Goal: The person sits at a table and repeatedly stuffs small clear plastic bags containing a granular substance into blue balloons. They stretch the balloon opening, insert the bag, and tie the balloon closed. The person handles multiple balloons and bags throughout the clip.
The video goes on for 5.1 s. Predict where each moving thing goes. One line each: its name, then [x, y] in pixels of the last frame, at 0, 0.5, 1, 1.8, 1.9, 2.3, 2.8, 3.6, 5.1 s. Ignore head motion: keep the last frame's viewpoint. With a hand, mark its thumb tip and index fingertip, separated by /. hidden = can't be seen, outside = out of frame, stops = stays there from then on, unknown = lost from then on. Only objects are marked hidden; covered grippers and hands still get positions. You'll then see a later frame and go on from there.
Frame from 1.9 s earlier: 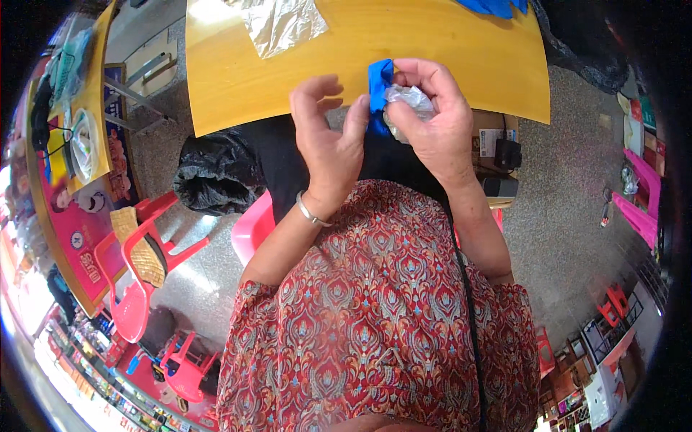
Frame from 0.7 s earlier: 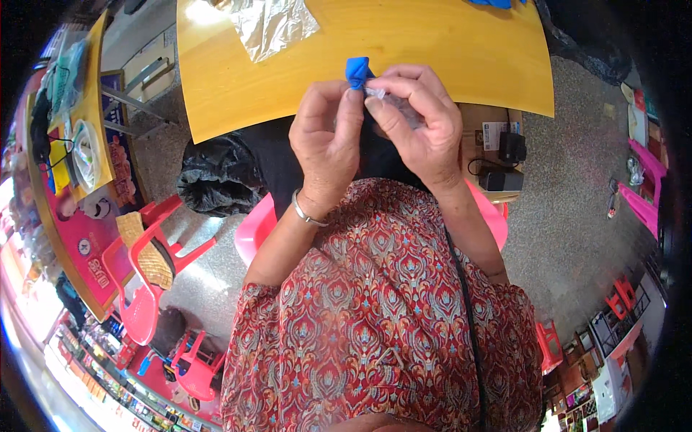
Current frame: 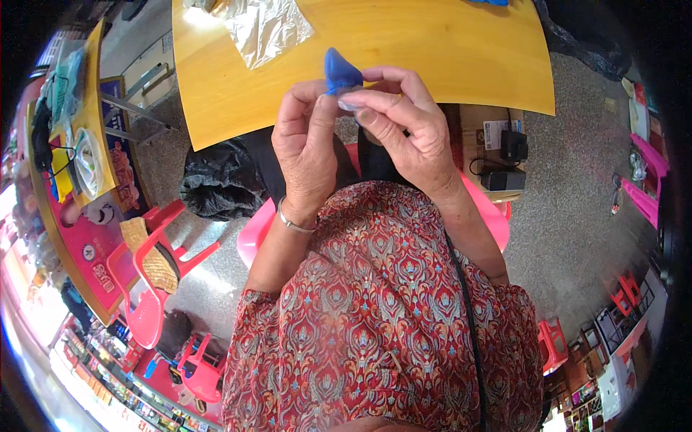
blue balloon: [341, 72] [354, 78] [362, 87] [376, 93] [373, 95] [358, 90] [347, 96] [381, 125] [387, 117]
small clear bag of granules: [368, 106] [384, 111] [403, 112] [402, 130] [399, 134] [384, 133] [376, 138] [408, 128] [403, 138]
left hand: [328, 101]/[329, 91] [349, 107]/[347, 105] [363, 118]/[362, 114] [382, 121]/[376, 118] [378, 122]/[371, 121] [357, 116]/[358, 125] [357, 126]/[352, 136] [388, 158]/[382, 160] [395, 155]/[380, 97]
right hand: [360, 118]/[354, 99] [367, 109]/[365, 93] [381, 106]/[377, 83] [383, 100]/[387, 87] [387, 109]/[389, 89] [382, 148]/[378, 119] [374, 153]/[362, 110] [398, 143]/[400, 97] [391, 95]/[376, 86]

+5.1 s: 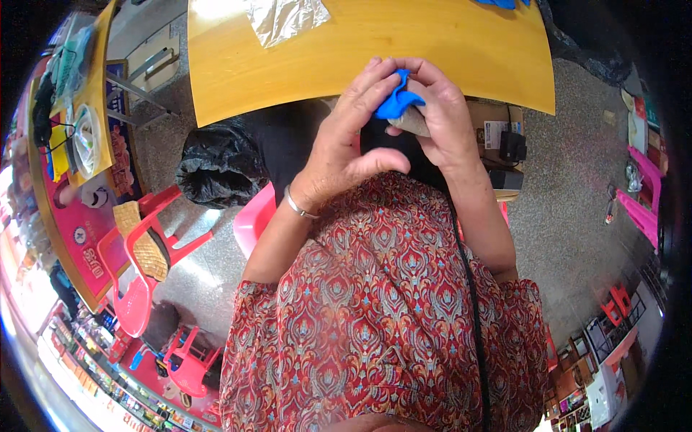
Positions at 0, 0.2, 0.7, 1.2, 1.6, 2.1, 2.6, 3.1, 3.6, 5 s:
blue balloon: [397, 99] [379, 95] [346, 81] [339, 80] [343, 83] [342, 82] [347, 78] [346, 76] [342, 61] [353, 63]
small clear bag of granules: [411, 121] [397, 114] [381, 90] [374, 92] [381, 100] [377, 95] [381, 98] [384, 95] [381, 86] [390, 94]
left hand: [403, 135]/[393, 79] [382, 114]/[376, 76] [334, 88]/[353, 78] [315, 83]/[348, 69] [316, 84]/[349, 65] [319, 86]/[348, 63] [350, 92]/[364, 71] [345, 95]/[365, 78] [361, 102]/[350, 96] [356, 98]/[354, 91]
right hand: [402, 79]/[388, 71] [411, 74]/[385, 71] [376, 106]/[383, 60] [369, 111]/[370, 83] [380, 102]/[371, 84] [384, 101]/[376, 83] [394, 105]/[374, 81] [380, 94]/[367, 70] [377, 94]/[364, 69] [380, 96]/[377, 76]

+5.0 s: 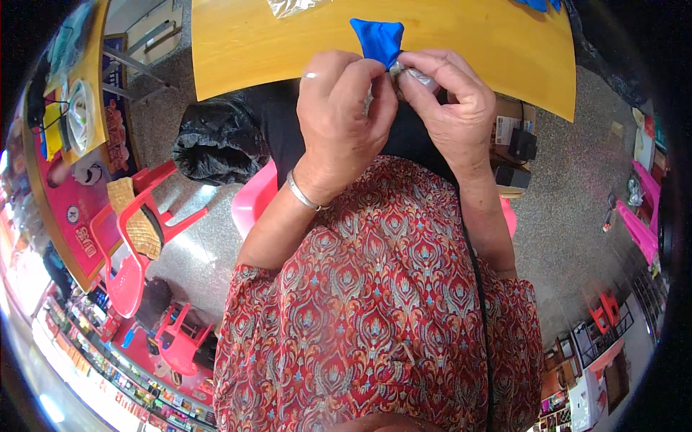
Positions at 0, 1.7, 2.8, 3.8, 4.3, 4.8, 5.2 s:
blue balloon: [378, 41] [399, 70] [379, 67] [393, 80] [389, 85] [389, 83] [377, 77]
small clear bag of granules: [415, 79] [442, 92] [416, 97] [423, 114] [413, 119] [393, 121] [379, 112]
left hand: [378, 78]/[379, 70] [409, 109]/[399, 106] [361, 78]/[395, 70] [390, 100]/[411, 90] [384, 110]/[404, 97] [385, 116]/[393, 95] [376, 106]/[381, 86]
right hand: [404, 79]/[404, 58] [420, 90]/[423, 67] [407, 118]/[408, 92] [426, 121]/[417, 86] [425, 126]/[415, 89] [419, 113]/[412, 91] [398, 105]/[397, 96]

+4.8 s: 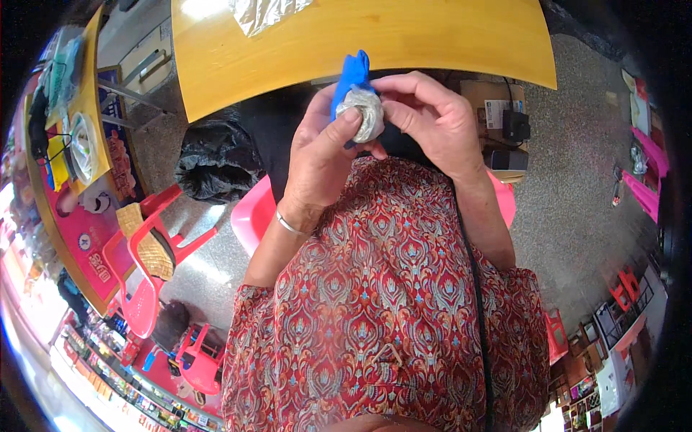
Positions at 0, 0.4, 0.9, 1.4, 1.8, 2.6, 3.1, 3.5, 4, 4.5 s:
blue balloon: [353, 79] [343, 75] [350, 74] [355, 76] [342, 86] [339, 73] [348, 77] [349, 68] [329, 129] [328, 115]
small clear bag of granules: [362, 114] [350, 109] [343, 110] [349, 114] [336, 119] [344, 111] [353, 114] [350, 110] [338, 109] [348, 104]
left hand: [351, 110]/[361, 91] [343, 103]/[350, 85] [347, 105]/[338, 81] [348, 107]/[338, 81] [344, 114]/[325, 79] [343, 102]/[337, 96] [351, 120]/[353, 90] [364, 134]/[339, 81] [348, 152]/[314, 91] [332, 127]/[315, 98]
right hand: [387, 103]/[376, 82] [367, 99]/[365, 91] [365, 103]/[370, 94] [367, 109]/[371, 101] [363, 116]/[366, 110] [362, 100]/[368, 94] [364, 100]/[368, 93] [367, 90]/[366, 85] [350, 139]/[325, 98] [345, 126]/[320, 82]

